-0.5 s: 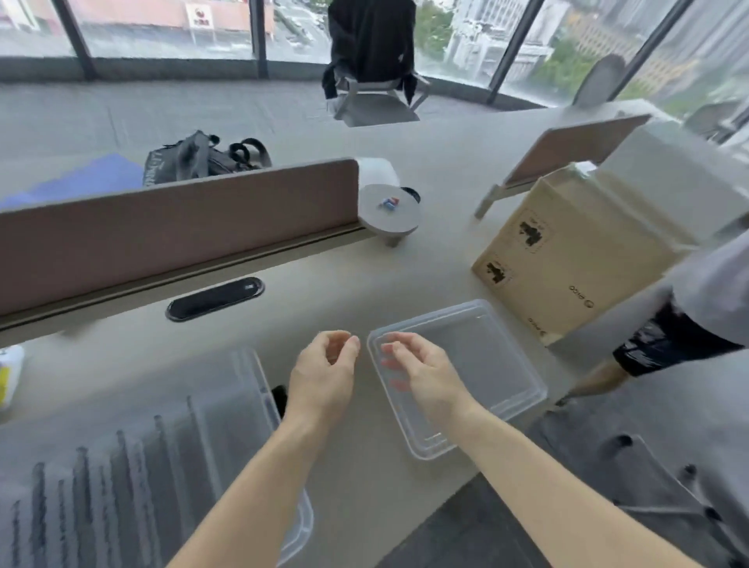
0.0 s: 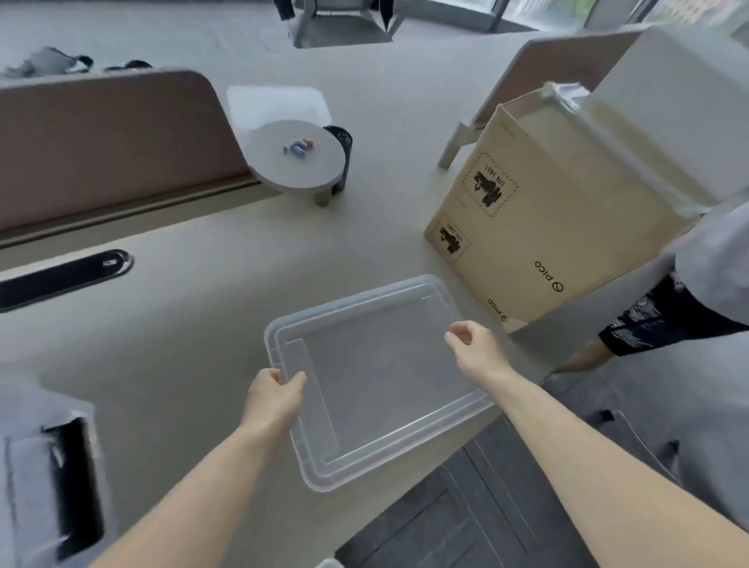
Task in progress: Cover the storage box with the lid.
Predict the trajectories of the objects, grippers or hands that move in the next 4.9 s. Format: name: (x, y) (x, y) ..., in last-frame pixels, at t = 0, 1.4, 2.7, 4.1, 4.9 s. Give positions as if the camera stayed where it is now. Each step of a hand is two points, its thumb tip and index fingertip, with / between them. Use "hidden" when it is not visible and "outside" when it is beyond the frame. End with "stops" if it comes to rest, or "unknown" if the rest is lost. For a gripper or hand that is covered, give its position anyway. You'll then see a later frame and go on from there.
clear plastic box lid: (377, 377) outside outside outside outside
right hand: (447, 335)/(450, 330) (55, 192)/(28, 263) outside outside outside/(18, 464)

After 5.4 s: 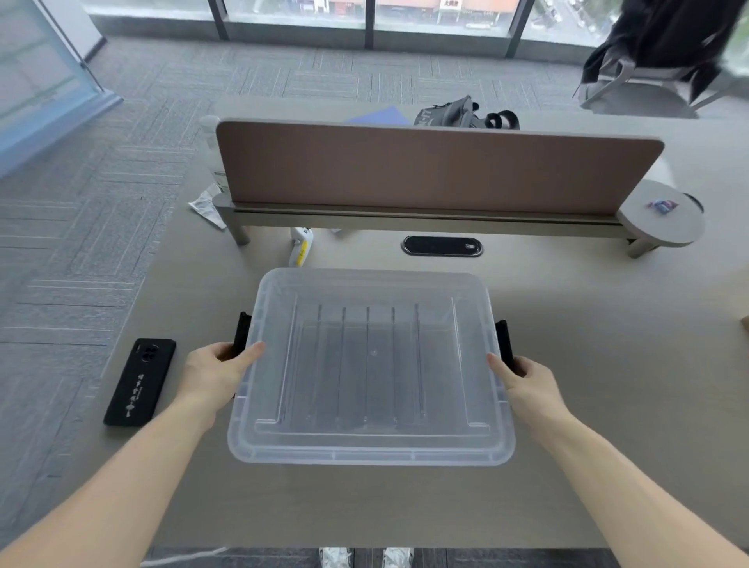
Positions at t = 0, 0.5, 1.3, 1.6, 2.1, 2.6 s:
left hand: (264, 340)/(251, 348) (263, 340)/(256, 353) (354, 338)/(338, 286) (361, 345)/(343, 298) (362, 345)/(343, 302) (358, 292)/(340, 265)
right hand: (488, 354)/(488, 366) (492, 361)/(498, 373) (389, 347)/(402, 297) (378, 351)/(396, 308) (376, 353)/(395, 313) (430, 281)/(436, 219)

